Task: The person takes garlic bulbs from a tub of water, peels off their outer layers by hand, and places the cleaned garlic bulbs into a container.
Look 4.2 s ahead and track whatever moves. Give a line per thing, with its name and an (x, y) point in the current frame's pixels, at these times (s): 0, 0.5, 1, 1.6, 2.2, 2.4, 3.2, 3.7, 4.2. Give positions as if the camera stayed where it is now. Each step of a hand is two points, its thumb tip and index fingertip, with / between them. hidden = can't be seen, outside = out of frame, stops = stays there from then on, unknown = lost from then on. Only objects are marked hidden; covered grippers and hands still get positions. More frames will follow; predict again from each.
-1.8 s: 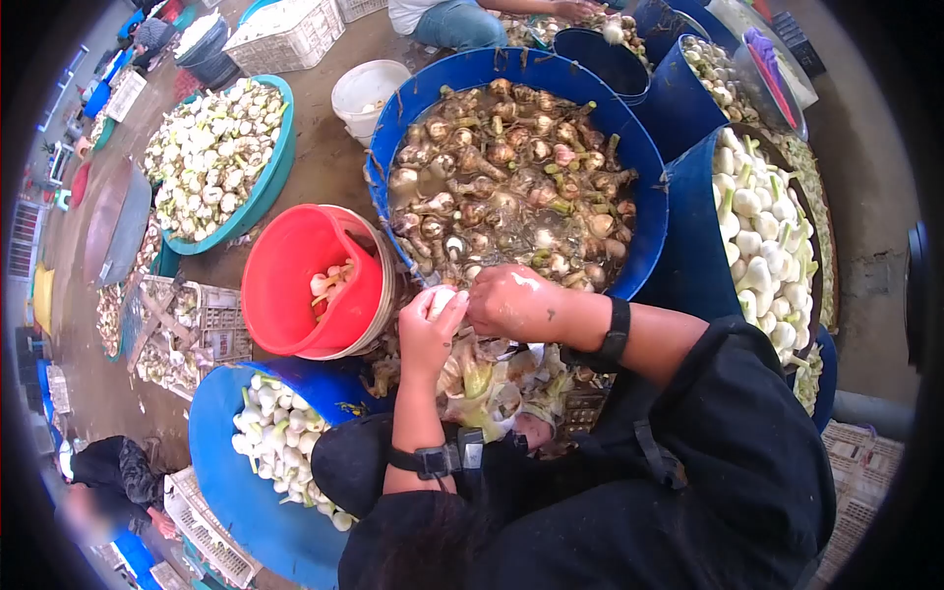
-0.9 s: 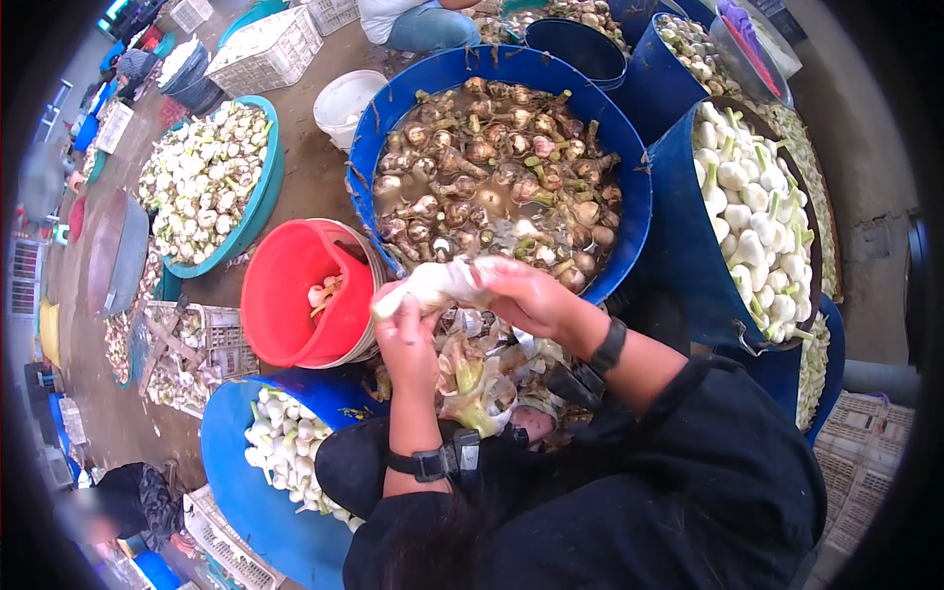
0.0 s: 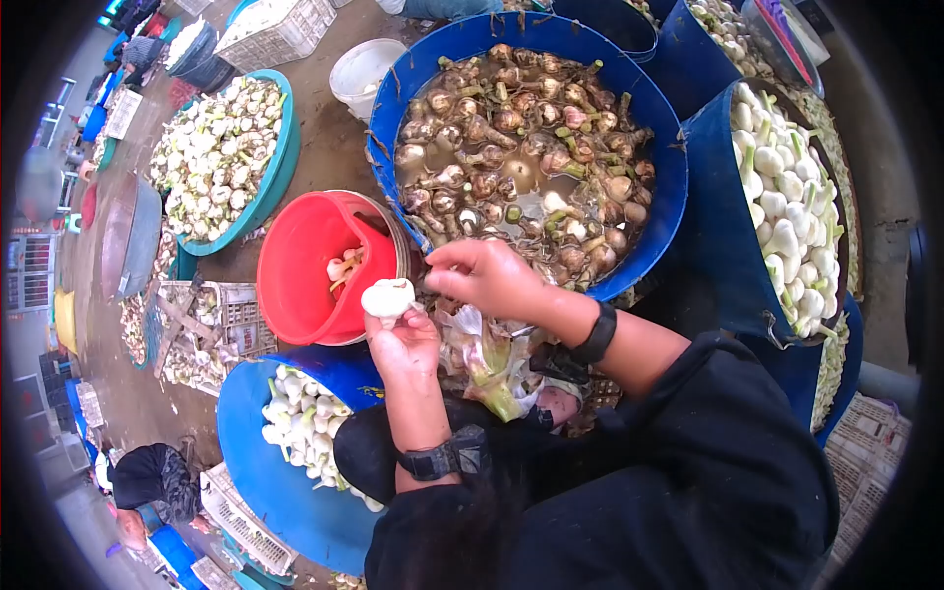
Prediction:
garlic bulb: (388, 299) (277, 420) hidden hidden hidden hidden hidden hidden hidden
garlic bulb: hidden hidden (448, 279) (470, 290) (394, 302) (288, 387) hidden hidden hidden
garlic bulb: hidden hidden hidden hidden hidden hidden (443, 290) (447, 294) (444, 269)
strip of garlic skin: hidden hidden hidden hidden (570, 249) (462, 349) hidden hidden hidden
left hand: (371, 293)/(388, 281) (281, 408)/(297, 376) (416, 258)/(447, 268) (477, 285)/(463, 256) (367, 293)/(385, 285) (285, 381)/(297, 360) (421, 257)/(440, 258) (431, 268)/(436, 248) (421, 277)/(423, 258)
right hand: (431, 274)/(433, 274) (537, 200)/(549, 196) (473, 285)/(482, 286) (481, 253)/(484, 269) (625, 217)/(593, 213) (512, 310)/(504, 303) (466, 302)/(478, 300) (464, 285)/(466, 304) (489, 263)/(475, 271)

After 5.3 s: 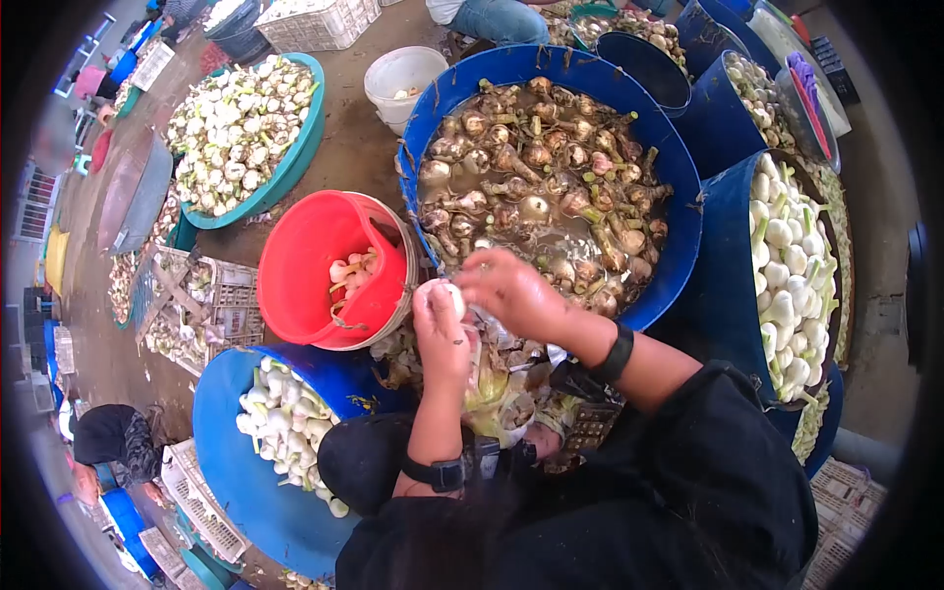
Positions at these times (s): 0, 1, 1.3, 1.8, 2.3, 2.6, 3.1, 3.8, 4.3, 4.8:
garlic bulb: (447, 301) (448, 299) (397, 308) hidden hidden hidden hidden hidden hidden hidden
garlic bulb: hidden hidden hidden hidden (444, 313) (479, 323) (481, 328) (495, 322) (428, 294) (302, 465)
left hand: (442, 280)/(456, 280) (422, 296)/(432, 288) (360, 298)/(384, 289) (390, 274)/(405, 267) (461, 296)/(457, 301) (496, 308)/(494, 314) (498, 320)/(498, 319) (507, 326)/(485, 296) (399, 290)/(424, 283) (296, 342)/(343, 301)
right hand: (474, 293)/(469, 281) (517, 299)/(500, 301) (587, 295)/(563, 298) (552, 239)/(553, 226) (493, 316)/(490, 299) (514, 330)/(524, 324) (519, 348)/(529, 344) (519, 304)/(512, 300) (645, 311)/(609, 294) (549, 257)/(539, 252)

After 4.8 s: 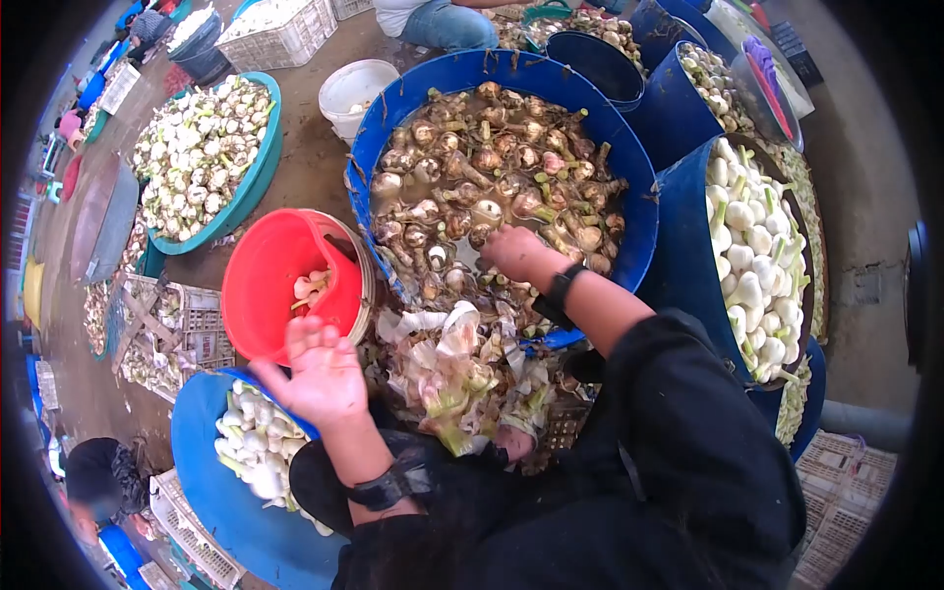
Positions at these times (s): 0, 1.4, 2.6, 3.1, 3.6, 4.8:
garlic bulb: hidden (442, 327) (398, 321) (371, 326) (205, 415) hidden
left hand: (253, 360)/(292, 317) (458, 329)/(437, 287) (358, 310)/(373, 320) (339, 319)/(363, 312) (235, 429)/(262, 399) (413, 302)/(419, 295)
right hand: (502, 259)/(492, 256) (461, 298)/(464, 307) (436, 334)/(449, 333) (452, 333)/(463, 336) (503, 265)/(497, 263) (446, 322)/(457, 328)

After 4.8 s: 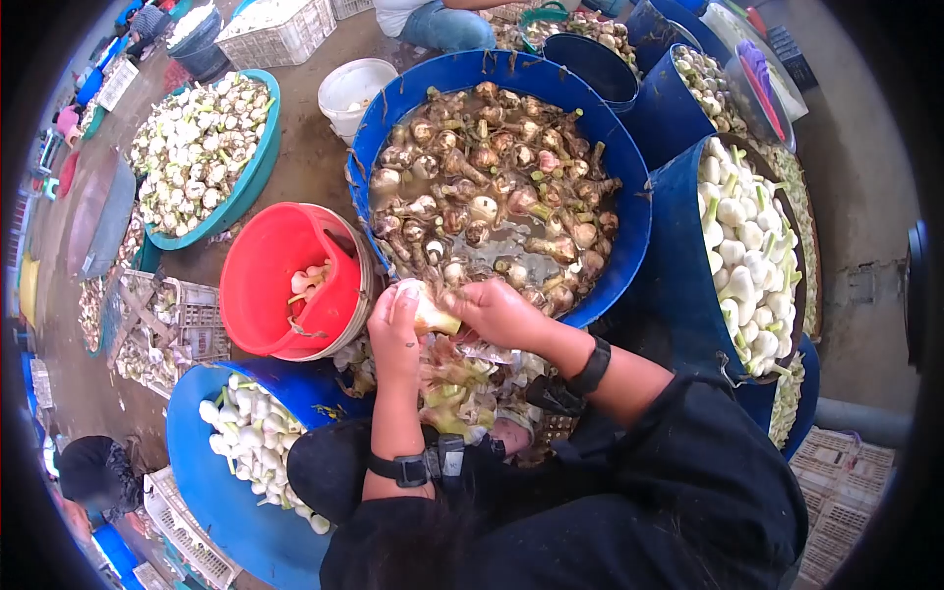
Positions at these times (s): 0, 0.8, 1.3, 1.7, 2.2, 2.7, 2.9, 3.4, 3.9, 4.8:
garlic bulb: (420, 307) (429, 310) (436, 310) (443, 313) (455, 304) (280, 356) (194, 446) hidden hidden hidden
garlic bulb: hidden hidden hidden hidden hidden hidden hidden (427, 290) (451, 316) (381, 282)
left hand: (414, 289)/(419, 283) (414, 312)/(418, 272) (430, 298)/(423, 277) (459, 322)/(443, 290) (424, 304)/(418, 284) (262, 355)/(286, 330) (225, 425)/(229, 351) (418, 272)/(418, 266) (449, 304)/(447, 290) (335, 291)/(365, 276)
right hand: (446, 309)/(457, 316) (484, 275)/(476, 267) (448, 305)/(454, 311) (465, 293)/(471, 300) (502, 287)/(480, 290) (482, 405)/(447, 381) (484, 259)/(482, 246) (453, 277)/(456, 273) (464, 308)/(478, 313) (516, 337)/(487, 326)

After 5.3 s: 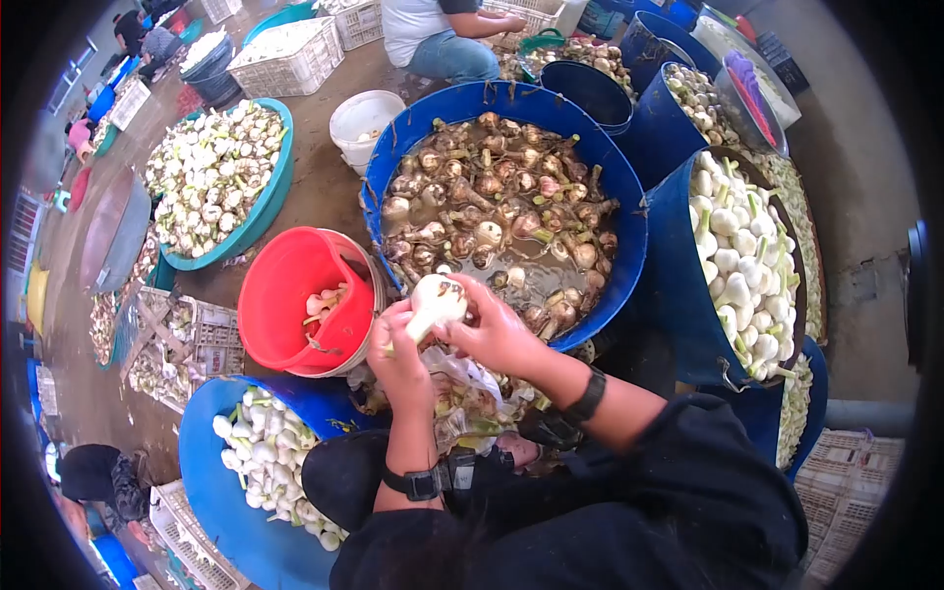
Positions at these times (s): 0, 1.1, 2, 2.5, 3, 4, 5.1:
garlic bulb: (438, 302) (469, 311) hidden hidden hidden hidden hidden
garlic bulb: hidden hidden hidden (406, 323) (441, 323) (313, 361) hidden
left hand: (396, 316)/(407, 303) (464, 345)/(469, 310) (307, 321)/(346, 286) (415, 302)/(410, 300) (439, 305)/(438, 292) (301, 340)/(324, 331) (420, 297)/(414, 304)
right hand: (435, 321)/(446, 279) (481, 296)/(465, 303) (515, 286)/(507, 280) (434, 334)/(437, 328) (456, 306)/(449, 328) (505, 345)/(478, 331) (445, 345)/(446, 340)

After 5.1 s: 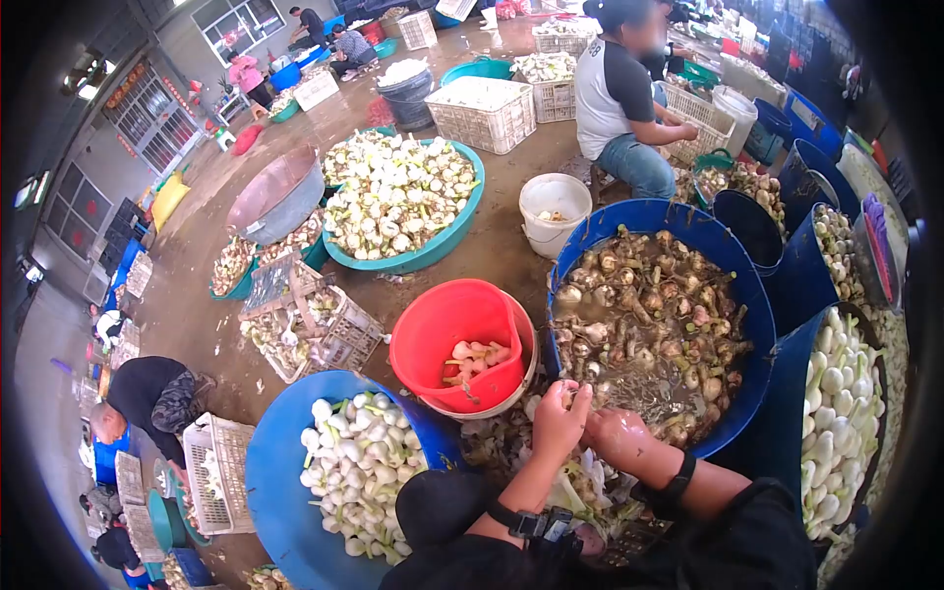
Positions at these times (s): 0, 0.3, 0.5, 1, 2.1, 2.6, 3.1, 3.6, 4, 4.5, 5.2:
garlic bulb: (572, 400) (581, 409) (579, 405) (612, 397) (592, 401) (583, 397) (535, 377) hidden hidden hidden hidden
garlic bulb: hidden hidden hidden hidden hidden hidden hidden hidden (572, 401) (584, 410) (544, 394)
left hand: (585, 384)/(575, 388) (575, 380)/(574, 377) (583, 383)/(583, 380) (602, 396)/(601, 379) (572, 377)/(566, 392) (562, 374)/(558, 390) (496, 365)/(525, 368) (581, 377)/(568, 366) (565, 371)/(571, 379) (577, 376)/(593, 380) (510, 375)/(528, 377)
right hand: (588, 430)/(590, 426) (588, 406)/(584, 421) (596, 397)/(596, 404) (632, 383)/(620, 385) (601, 406)/(606, 398) (606, 400)/(608, 399) (588, 414)/(597, 412) (642, 388)/(645, 376) (590, 417)/(587, 402) (610, 397)/(605, 412) (718, 405)/(703, 405)

